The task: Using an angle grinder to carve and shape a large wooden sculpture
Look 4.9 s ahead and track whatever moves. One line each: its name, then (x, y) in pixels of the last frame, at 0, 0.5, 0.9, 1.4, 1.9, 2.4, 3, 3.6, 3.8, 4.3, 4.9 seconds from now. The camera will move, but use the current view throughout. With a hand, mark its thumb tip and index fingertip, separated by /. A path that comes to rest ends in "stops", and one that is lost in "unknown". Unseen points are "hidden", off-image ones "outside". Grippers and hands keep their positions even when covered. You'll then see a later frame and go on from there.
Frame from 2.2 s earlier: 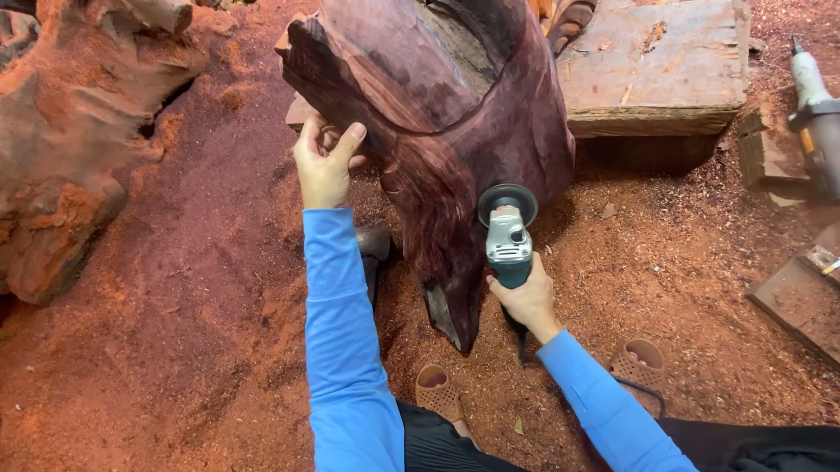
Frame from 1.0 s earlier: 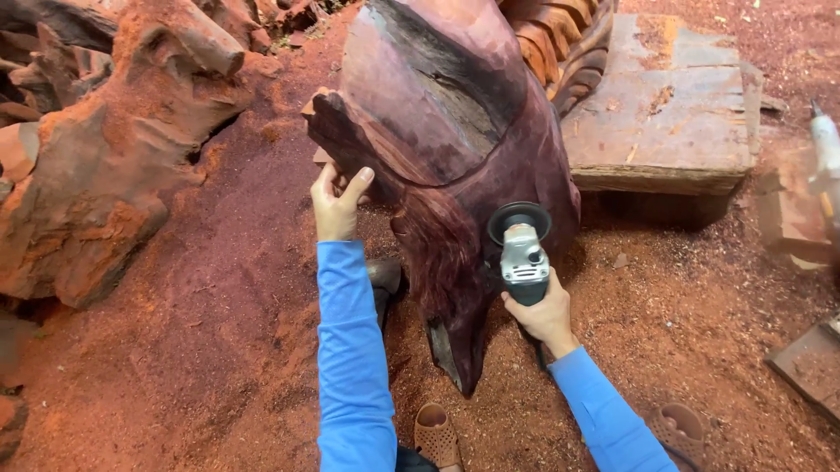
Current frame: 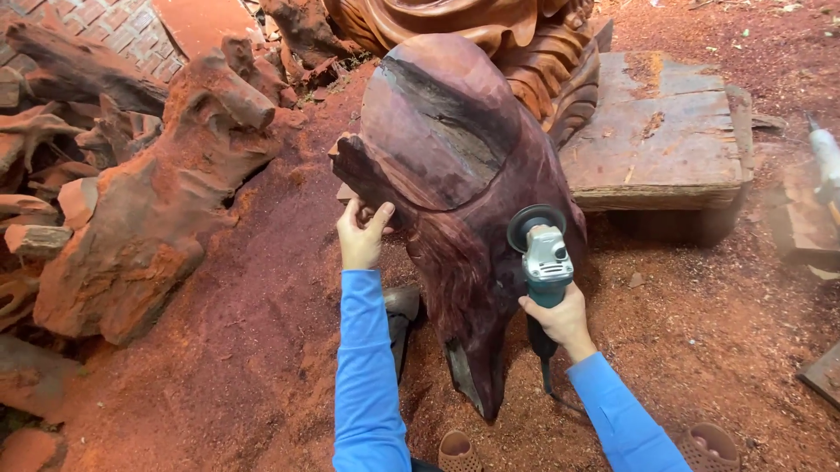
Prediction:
teal and silver angle grinder: (546, 271) (536, 260) (531, 257) (539, 271) (532, 274) (526, 269) (522, 277) (544, 267) (526, 273) (542, 274) (536, 286)
left hand: (390, 206)/(375, 199) (390, 205)/(376, 197) (374, 197)/(375, 199) (372, 198)/(380, 206) (393, 207)/(379, 195) (378, 197)/(378, 194) (382, 196)/(380, 191) (371, 202)/(370, 193) (374, 199)/(373, 190) stops
right hand: (514, 299)/(538, 284) (508, 298)/(530, 278) (508, 289)/(530, 275) (502, 302)/(530, 285) (502, 309)/(528, 287) (497, 304)/(521, 286) (494, 314)/(519, 290) (512, 295)/(538, 281) (504, 306)/(529, 284) (512, 299)/(542, 282) (509, 312)/(539, 297)

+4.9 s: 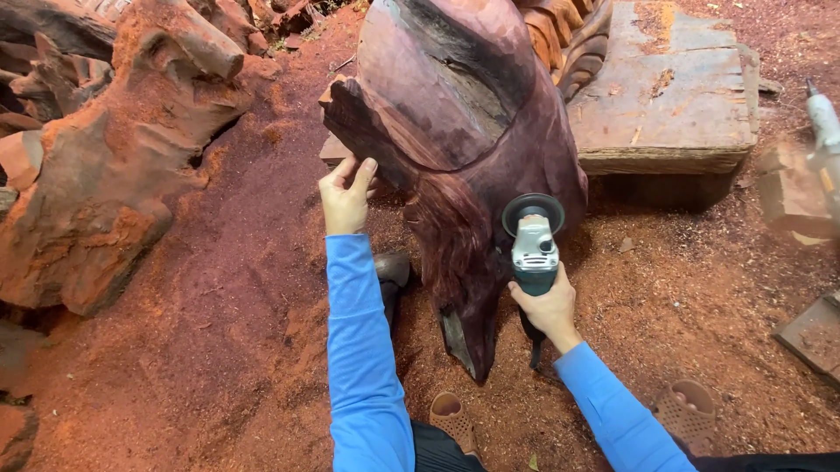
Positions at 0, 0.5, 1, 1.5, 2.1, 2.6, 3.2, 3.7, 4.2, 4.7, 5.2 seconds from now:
teal and silver angle grinder: (534, 257) (529, 260) (540, 258) (544, 258) (547, 255) (542, 242) (561, 251) (540, 271) (537, 272) (529, 268) (535, 278)
left hand: (368, 161)/(367, 156) (370, 160)/(367, 156) (370, 163)/(367, 158) (368, 164)/(366, 158) (368, 165)/(363, 156) (368, 167)/(364, 158) (374, 163)/(371, 158) (371, 155)/(369, 151) (377, 154)/(377, 148) (368, 153)/(362, 140) (444, 305)/(460, 319)
right hand: (507, 284)/(536, 268) (504, 289)/(533, 272) (512, 284)/(541, 269) (514, 286)/(542, 268) (518, 284)/(542, 268) (514, 275)/(539, 257) (524, 274)/(550, 263) (511, 303)/(540, 284) (520, 305)/(539, 281) (511, 301)/(533, 280) (504, 304)/(538, 286)

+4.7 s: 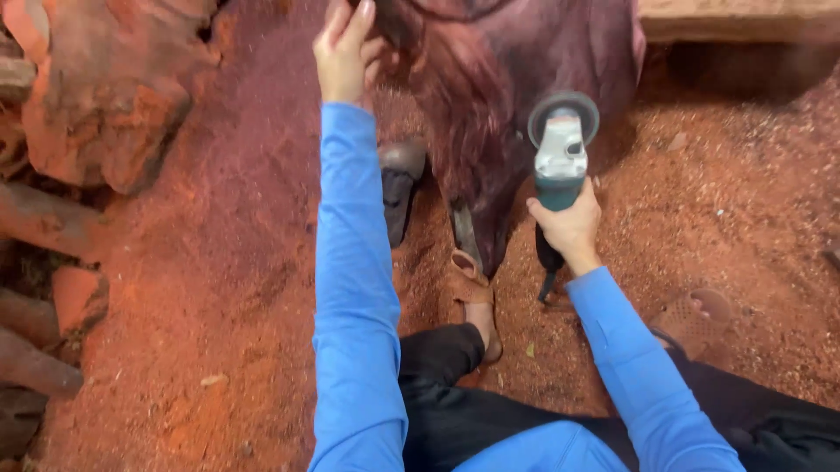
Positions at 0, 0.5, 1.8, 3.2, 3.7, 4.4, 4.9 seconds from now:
teal and silver angle grinder: (560, 165) (567, 178) (580, 191) (558, 203) (573, 204) (575, 179) (570, 179)
left hand: (364, 9)/outside (458, 204)/(474, 220) (576, 219)/(561, 225) (570, 231)/(553, 223) (582, 236)/(564, 222) (591, 210)/(573, 202) (588, 211)/(566, 206)
right hand: (535, 203)/(564, 179) (527, 206)/(570, 186) (539, 218)/(573, 202) (534, 235)/(564, 216) (546, 229)/(577, 217) (552, 217)/(581, 193) (558, 219)/(576, 192)

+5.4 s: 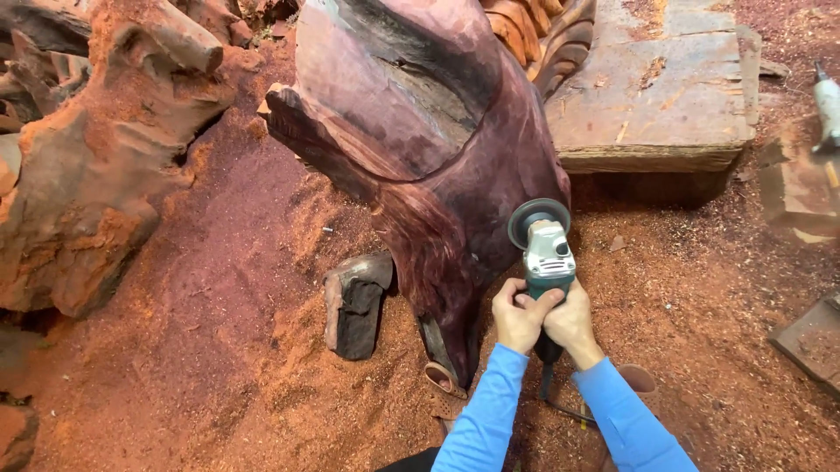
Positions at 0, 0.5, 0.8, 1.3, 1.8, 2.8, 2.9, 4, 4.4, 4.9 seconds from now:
teal and silver angle grinder: (549, 265) (531, 258) (544, 260) (525, 261) (575, 229) (571, 218) (575, 226) (585, 262) (543, 281) (545, 276)
left hand: (561, 294)/(537, 291) (551, 283)/(529, 286) (556, 288)/(537, 283) (548, 288)/(530, 282) (593, 260)/(562, 256) (572, 245)/(553, 239) (575, 254)/(555, 248) (575, 285)/(555, 286) (544, 306)/(531, 303) (546, 304)/(534, 298)
right hand: (530, 294)/(541, 281) (523, 298)/(535, 272) (525, 294)/(547, 277) (521, 300)/(534, 273) (560, 263)/(571, 249) (546, 254)/(564, 241) (543, 260)/(561, 250) (546, 287)/(564, 284) (527, 313)/(540, 300) (521, 308)/(547, 294)

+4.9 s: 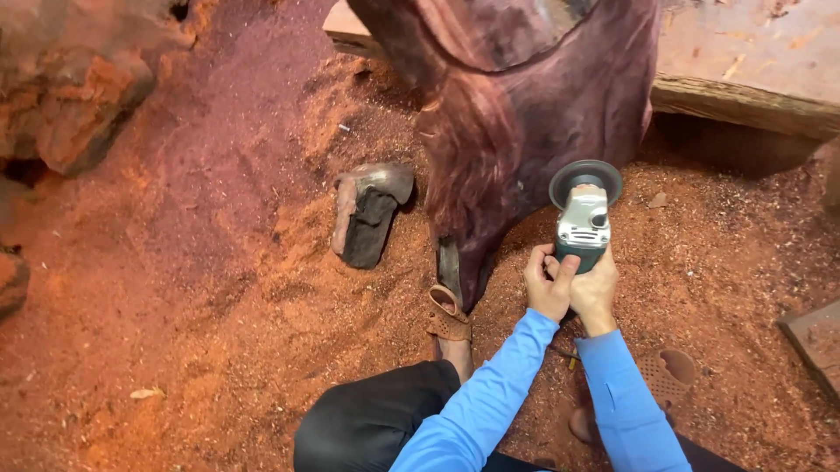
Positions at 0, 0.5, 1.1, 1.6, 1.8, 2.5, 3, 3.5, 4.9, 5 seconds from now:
teal and silver angle grinder: (583, 228) (552, 231) (548, 241) (560, 233) (562, 231) (557, 223) (555, 223) (556, 225) (564, 226) (554, 231)
right hand: (551, 257)/(580, 247) (541, 257)/(565, 243) (547, 272)/(565, 252) (551, 262)/(577, 243) (547, 260)/(577, 241) (537, 254)/(565, 241) (532, 255)/(564, 243) stops

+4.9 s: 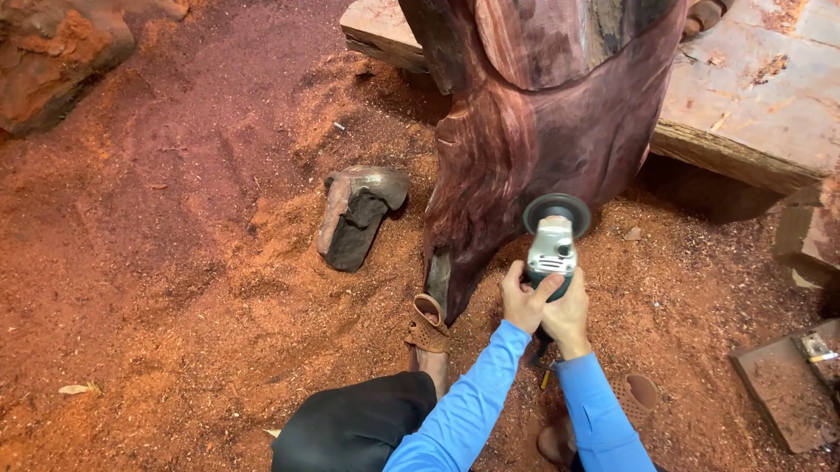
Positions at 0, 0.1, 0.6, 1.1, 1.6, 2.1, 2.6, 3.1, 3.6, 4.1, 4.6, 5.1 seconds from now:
teal and silver angle grinder: (553, 254) (542, 258) (543, 266) (544, 269) (560, 264) (563, 264) (576, 256) (543, 225) (523, 213) (662, 257) (679, 267) (659, 267)
left hand: (568, 276)/(545, 271) (561, 278)/(533, 269) (559, 288)/(535, 283) (562, 290)/(539, 288) (585, 296)/(560, 278) (589, 294)/(566, 275) (599, 288)/(569, 275) (537, 253)/(531, 247) (518, 244)/(520, 247) (609, 335)/(603, 312) (629, 335)/(609, 289) (609, 337)/(586, 300)
right hand: (521, 281)/(558, 269) (519, 285)/(550, 271) (524, 288)/(547, 281) (523, 291)/(549, 283) (539, 292)/(569, 278) (560, 291)/(577, 268) (552, 286)/(581, 271) (521, 268)/(556, 242) (502, 258)/(534, 233) (655, 269)/(632, 250) (662, 274)/(673, 250) (701, 281)/(660, 234)

